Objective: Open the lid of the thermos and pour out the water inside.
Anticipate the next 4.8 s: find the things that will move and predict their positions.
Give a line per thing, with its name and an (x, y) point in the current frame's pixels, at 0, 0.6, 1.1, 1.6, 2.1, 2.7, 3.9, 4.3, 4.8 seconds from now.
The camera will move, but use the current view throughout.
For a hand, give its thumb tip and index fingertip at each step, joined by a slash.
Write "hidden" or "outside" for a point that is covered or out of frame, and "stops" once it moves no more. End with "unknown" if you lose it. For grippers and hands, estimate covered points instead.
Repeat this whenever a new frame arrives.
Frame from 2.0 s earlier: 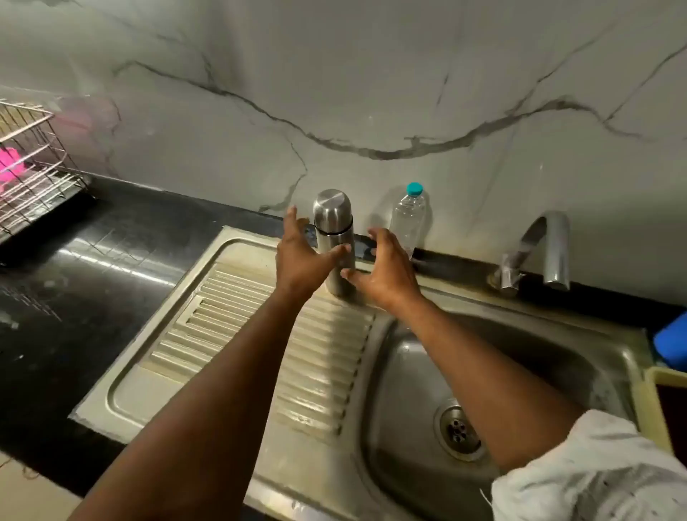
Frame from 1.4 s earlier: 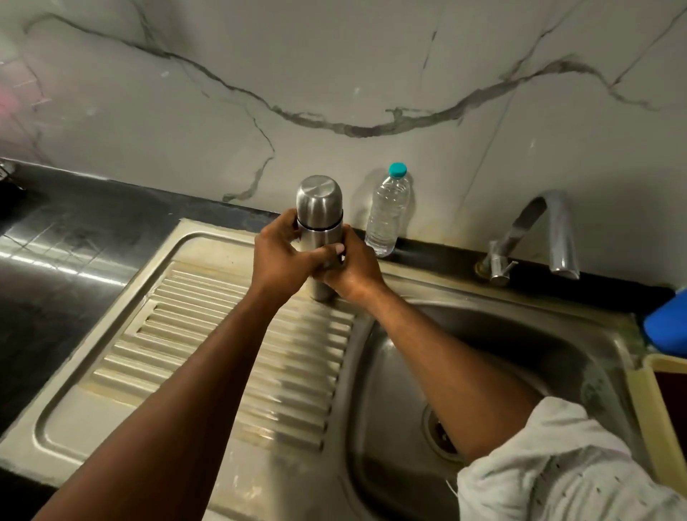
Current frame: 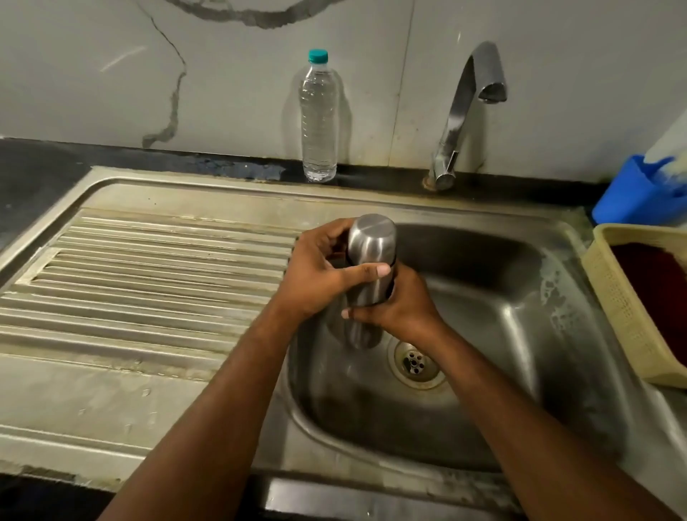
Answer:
steel thermos body: (366, 303) (368, 310) (361, 307) (366, 292) (366, 294) (381, 288) (360, 317) (363, 317) (358, 313)
steel cup lid: (371, 238) (364, 244) (359, 244) (335, 223) (229, 268) (234, 270) stops
black thermos stopper: hidden hidden hidden (376, 223) (368, 225) (392, 225) (371, 263) (370, 265) (364, 258)
left hand: (379, 269)/(366, 228) (396, 264)/(351, 227) (396, 251)/(356, 198) (349, 233)/(318, 201) (252, 285)/(231, 246) (389, 253)/(383, 201) (390, 282)/(369, 245) (372, 285)/(381, 244) (389, 280)/(365, 228)
right hand: (343, 312)/(363, 263) (344, 313)/(367, 268) (336, 305)/(365, 265) (340, 299)/(371, 258) (338, 301)/(369, 263) (354, 292)/(379, 253) (348, 326)/(359, 289) (358, 331)/(364, 296) (344, 322)/(360, 287)

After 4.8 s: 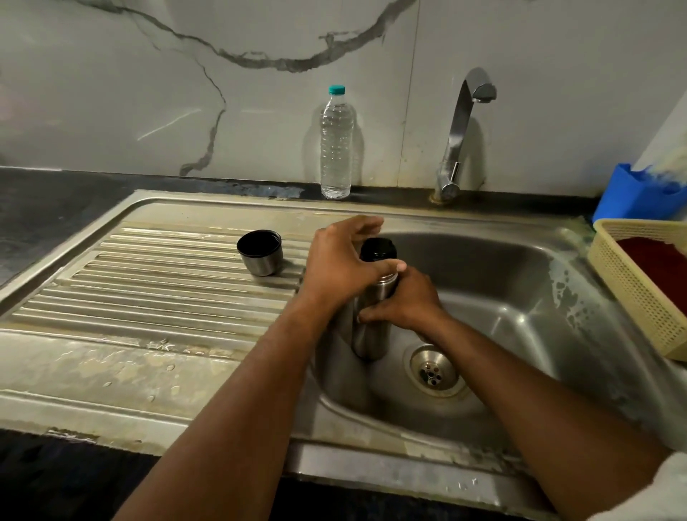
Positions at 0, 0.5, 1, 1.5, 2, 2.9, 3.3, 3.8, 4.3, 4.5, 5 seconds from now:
steel thermos body: (374, 307) (375, 312) (374, 311) (374, 313) (373, 314) (373, 306) (376, 307) (388, 303) (461, 260) (488, 254) (490, 235)
black thermos stopper: (378, 250) (380, 255) (377, 255) (378, 256) (377, 256) (242, 263) (241, 288) stops
left hand: (402, 267)/(378, 223) (382, 275)/(392, 229) (374, 272)/(394, 228) (375, 272)/(396, 237) (372, 273)/(394, 235) (264, 285)/(241, 253) (255, 307)/(221, 280) (383, 290)/(367, 259) (334, 275)/(343, 245) (316, 274)/(321, 262) (318, 279)/(318, 267)
right hand: (359, 318)/(374, 287) (362, 323)/(374, 295) (362, 325)/(374, 295) (364, 324)/(375, 298) (362, 327)/(372, 296) (360, 326)/(369, 293) (369, 334)/(370, 297) (381, 330)/(383, 289) (469, 283)/(451, 245) (501, 273)/(474, 237) (507, 254)/(471, 238)

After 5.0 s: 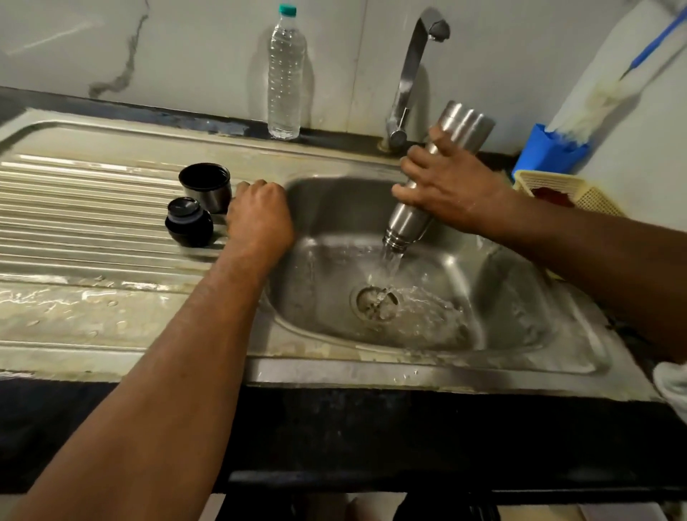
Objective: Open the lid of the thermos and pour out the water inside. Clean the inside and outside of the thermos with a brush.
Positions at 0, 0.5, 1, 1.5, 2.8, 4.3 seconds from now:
steel thermos body: (435, 177) (423, 170) (444, 177) (393, 222) (347, 258) (347, 255)
left hand: (271, 216)/(271, 205) (277, 219)/(271, 204) (284, 221)/(273, 203) (337, 208)/(316, 177) (372, 234)/(360, 180) (568, 139)/(547, 125)
right hand: (447, 196)/(418, 180) (447, 183)/(402, 170) (432, 201)/(418, 173) (375, 242)/(391, 198) (453, 191)/(463, 165) (630, 47)/(633, 53)

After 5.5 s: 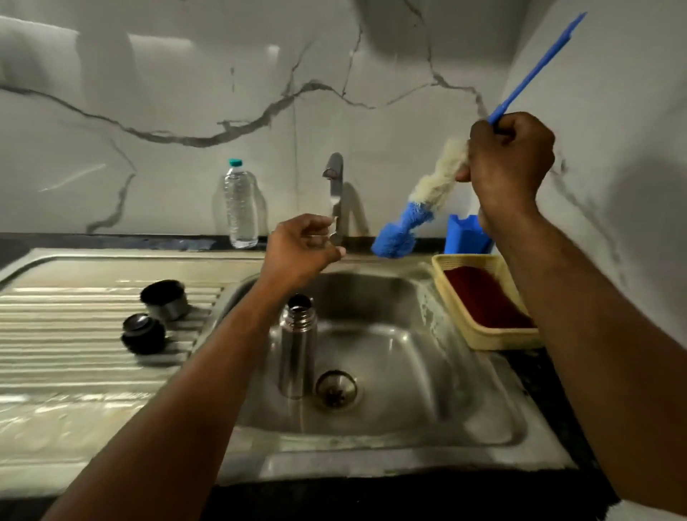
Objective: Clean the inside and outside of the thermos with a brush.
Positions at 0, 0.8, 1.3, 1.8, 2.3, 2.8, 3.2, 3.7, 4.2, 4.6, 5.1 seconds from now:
steel thermos body: (297, 349) (299, 351) (302, 348) (303, 348) (307, 348) stops
blue and white bottle brush: (451, 161) (347, 215) (333, 229) (311, 275) (312, 299) (316, 300) (311, 300) (318, 291) (314, 296) (322, 288) (313, 300)
left hand: (344, 253)/(330, 225) (305, 341)/(305, 310) (305, 339)/(309, 307) (309, 339)/(314, 310) (313, 339)/(314, 309) (316, 341)/(318, 313) stops
right hand: (482, 127)/(478, 137) (362, 182)/(364, 185) (335, 201)/(349, 196) (310, 257)/(313, 250) (305, 278)/(308, 271) (316, 252)/(325, 254) (309, 255)/(319, 256) (327, 233)/(333, 238) (321, 246)/(324, 249) (337, 230)/(338, 237) (314, 257)/(316, 264)

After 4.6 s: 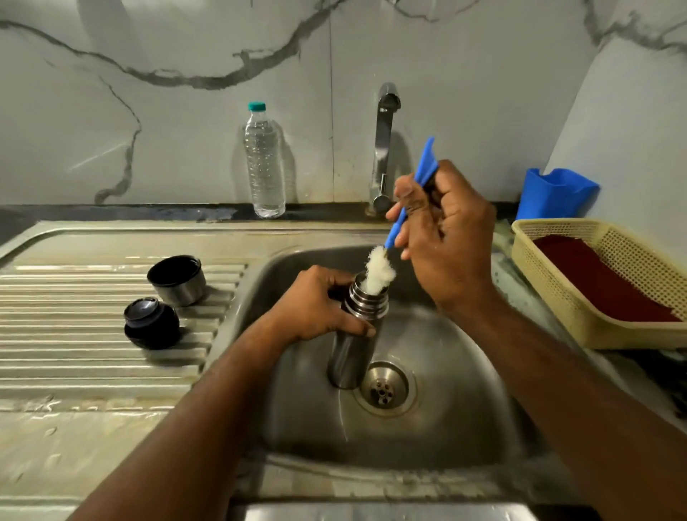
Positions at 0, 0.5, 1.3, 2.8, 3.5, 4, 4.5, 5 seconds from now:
blue and white bottle brush: (379, 264) (364, 281) (382, 265) (363, 280) (361, 284) (372, 271) (361, 281) (366, 280)
right hand: (406, 179)/(403, 192) (367, 221)/(368, 231) (418, 178)/(405, 189) (361, 225)/(366, 220) (363, 222)/(361, 222) (375, 199)/(381, 195) (363, 222)/(366, 218) (365, 220)/(371, 216)

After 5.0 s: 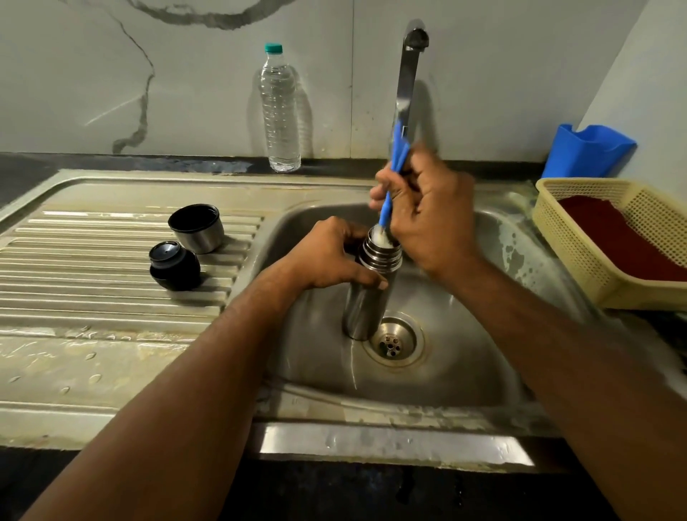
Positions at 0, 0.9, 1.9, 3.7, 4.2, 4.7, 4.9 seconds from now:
blue and white bottle brush: (382, 232) (383, 227) (433, 179) hidden hidden hidden hidden
right hand: (384, 170)/(390, 166) (394, 148)/(396, 148) (514, 59)/(505, 64) unknown

